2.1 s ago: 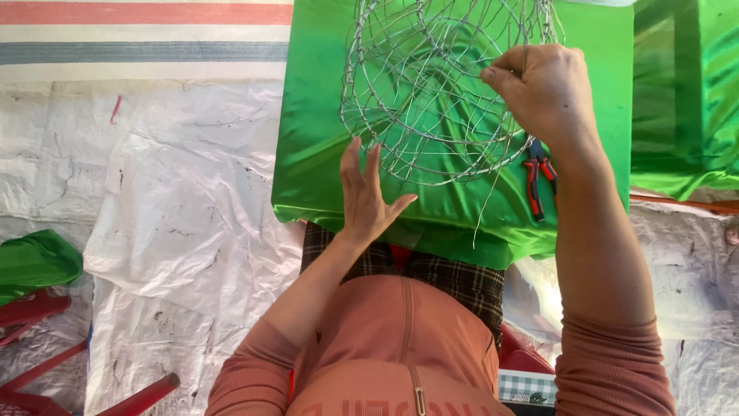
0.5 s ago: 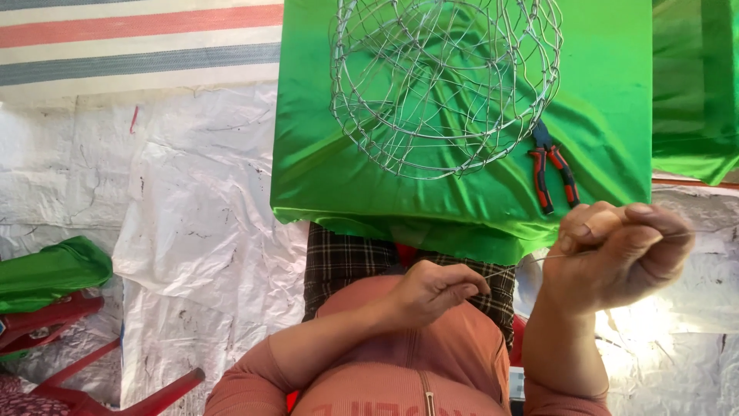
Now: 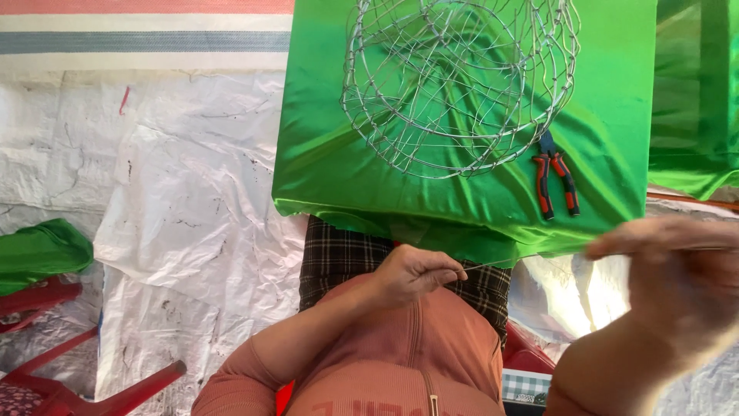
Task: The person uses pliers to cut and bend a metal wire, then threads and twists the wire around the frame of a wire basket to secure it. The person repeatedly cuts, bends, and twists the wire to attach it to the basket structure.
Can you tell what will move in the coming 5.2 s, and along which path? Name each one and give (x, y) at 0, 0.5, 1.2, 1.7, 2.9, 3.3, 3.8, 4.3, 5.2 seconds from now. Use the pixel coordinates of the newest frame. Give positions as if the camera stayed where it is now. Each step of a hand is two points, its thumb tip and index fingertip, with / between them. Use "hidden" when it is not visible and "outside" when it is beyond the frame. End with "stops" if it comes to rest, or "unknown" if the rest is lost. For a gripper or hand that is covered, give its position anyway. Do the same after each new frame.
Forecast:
woven wire basket: (460, 75) (460, 75) (460, 75) (456, 59) (453, 56) (453, 53) (460, 65) (456, 61) (456, 74)
long thin metal wire: (520, 255) (607, 116) (546, 76) (486, 136) (478, 221) (477, 213) (459, 243) (464, 249) (449, 214)
left hand: (454, 275)/(464, 275) (428, 199)/(425, 167) (437, 195)/(436, 172) (457, 164)/(468, 160) (457, 144)/(468, 137) (451, 135)/(455, 128) (456, 165)/(458, 161) (448, 165)/(447, 163) (431, 184)/(425, 157)
right hand: (672, 244)/(657, 242) (690, 187)/(723, 57) (523, 63)/(530, 56) (486, 99)/(499, 81) (485, 300)/(491, 305) (479, 255)/(468, 244) (456, 297)/(443, 286) (479, 249)/(473, 233) (455, 234)/(445, 225)

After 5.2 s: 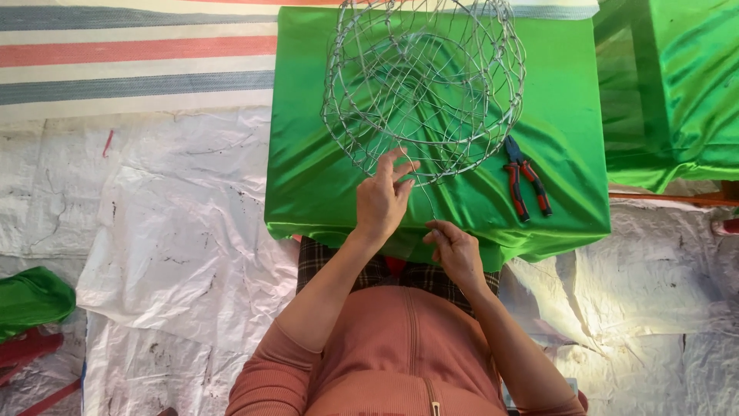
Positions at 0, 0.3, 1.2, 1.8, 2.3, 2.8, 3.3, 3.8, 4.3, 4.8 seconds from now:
long thin metal wire: (431, 210) (421, 214) (445, 175) (423, 171) (417, 191) (416, 201) (413, 208) (426, 197) (426, 183) (448, 179)
left hand: (411, 183)/(403, 157) (412, 183)/(417, 170) (415, 179)/(420, 178) (424, 171)/(429, 170) (405, 167)/(425, 179) (412, 180)/(424, 182) (409, 179)/(422, 180) (415, 188)/(424, 213) (421, 193)/(430, 212) (437, 189)/(450, 187)
right hand: (439, 231)/(428, 224) (423, 239)/(417, 231) (460, 170)/(433, 168) (432, 198)/(433, 186) (422, 210)/(419, 206) (410, 220)/(405, 213) (400, 226)/(396, 220) (416, 186)/(398, 185) (466, 132)/(447, 124) (485, 124)/(468, 114)

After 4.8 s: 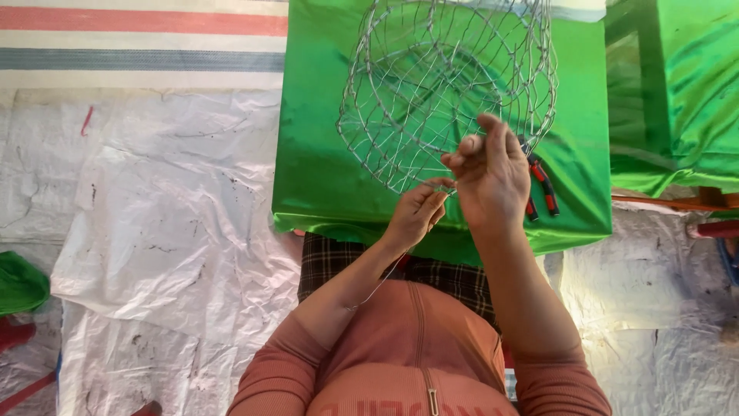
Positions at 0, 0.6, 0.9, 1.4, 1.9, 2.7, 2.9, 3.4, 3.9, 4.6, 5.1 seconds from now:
red and black pliers: (539, 179) (539, 179) (536, 171) (543, 241) (475, 261) (452, 240) (487, 230) (494, 203) (478, 202) (464, 205) (470, 203)
long thin metal wire: (457, 183) (521, 171) (523, 169) (520, 172) (528, 164) (519, 174) (519, 175) (526, 168) (524, 174) (519, 172) (517, 182)
left hand: (443, 191)/(456, 189) (435, 204)/(448, 199) (438, 203)/(452, 198) (432, 207)/(445, 200) (428, 210)/(441, 199) (427, 210)/(440, 201) (419, 208)/(427, 204) (418, 206)/(422, 207) (416, 208)/(419, 209) (407, 207)/(415, 206) (402, 209)/(410, 209)
right hand: (502, 130)/(485, 118) (535, 200)/(547, 194) (516, 193)/(529, 190) (527, 283)/(522, 257) (467, 302)/(445, 267) (456, 306)/(443, 269) (495, 261)/(488, 237) (501, 220)/(492, 205) (490, 215)/(482, 199) (498, 222)/(470, 202) (484, 215)/(471, 210)

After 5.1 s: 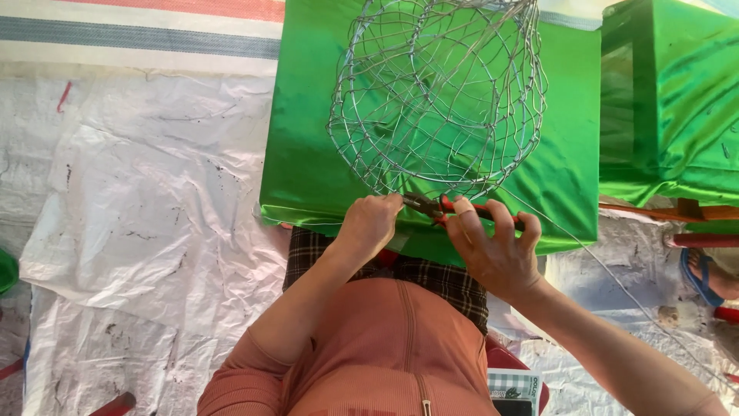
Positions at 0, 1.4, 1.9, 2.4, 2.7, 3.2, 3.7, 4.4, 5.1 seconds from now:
woven wire basket: (438, 97) (431, 78) (428, 77) (422, 93) (425, 102) (422, 102) (426, 96) (433, 99) (437, 103)
red and black pliers: (455, 210) (492, 222) (503, 176) (520, 221) stops
long thin metal wire: (503, 188) (495, 174) (494, 168) (476, 176) (475, 167) (457, 160) (441, 172) (448, 157) (487, 163)
left hand: (387, 209)/(396, 210) (403, 192)/(405, 187) (405, 190)/(410, 187) (410, 209)/(422, 195) (417, 213)/(421, 229) (415, 207)/(421, 229) (414, 196)/(417, 205) (503, 175)/(504, 137) (413, 259)/(422, 245)
right hand: (469, 221)/(456, 215) (495, 236)/(506, 214) (500, 190)/(517, 166) (509, 167)/(486, 169) (486, 150)/(468, 169) (445, 157)/(454, 136) (422, 174)/(433, 163) (422, 172)/(445, 180) (443, 184)/(447, 174)

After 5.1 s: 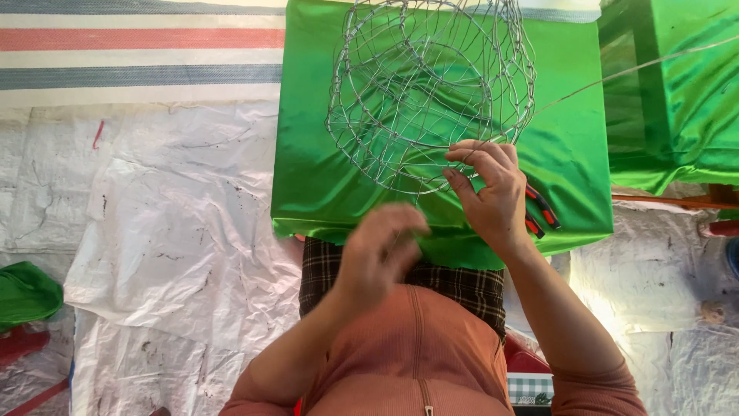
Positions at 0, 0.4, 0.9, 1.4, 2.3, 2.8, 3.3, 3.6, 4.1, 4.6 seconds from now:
woven wire basket: (431, 90) (428, 95) (420, 100) stops
long thin metal wire: (485, 143) (477, 168) (434, 223) (431, 279) (419, 226) (391, 212) (379, 212) (383, 213) (398, 211) (411, 218)
left hand: (419, 241)/(426, 226) (414, 196)/(423, 199) (425, 195)/(425, 229) (422, 200)/(425, 209) (417, 209)/(420, 221) (393, 203)/(401, 207) (395, 210)/(402, 206) (403, 211)/(410, 188) (411, 206)/(414, 203) (404, 198)/(410, 195)
right hand: (444, 168)/(447, 157) (442, 190)/(446, 183) (427, 227)/(431, 236) (455, 228)/(437, 235) (434, 233)/(424, 234) (410, 215)/(398, 215) (406, 203)/(393, 206) (407, 203)/(392, 204) (407, 207)/(392, 211) (420, 259)/(410, 247)

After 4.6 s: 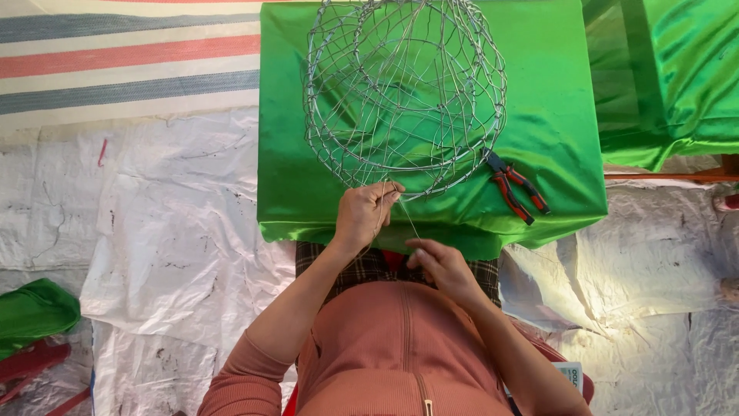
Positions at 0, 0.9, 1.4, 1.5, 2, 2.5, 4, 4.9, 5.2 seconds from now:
long thin metal wire: (406, 214) (399, 203) (398, 196) (401, 196) (423, 216) (412, 218) (413, 217) (475, 173) (471, 168)
left hand: (397, 194)/(403, 191) (396, 197)/(399, 190) (398, 195)/(405, 196) (396, 197)/(403, 192) (398, 194)/(402, 190) (399, 190)/(404, 184) (402, 203)/(416, 202) (405, 211)/(417, 210) (409, 208)/(421, 200)
right hand: (419, 254)/(408, 243) (420, 207)/(398, 219) (413, 124)/(383, 167) (423, 125)/(390, 172) (420, 93)/(424, 115) (433, 213)/(415, 218) (448, 249)/(423, 249) (461, 183)/(440, 216) (455, 165)/(431, 193)

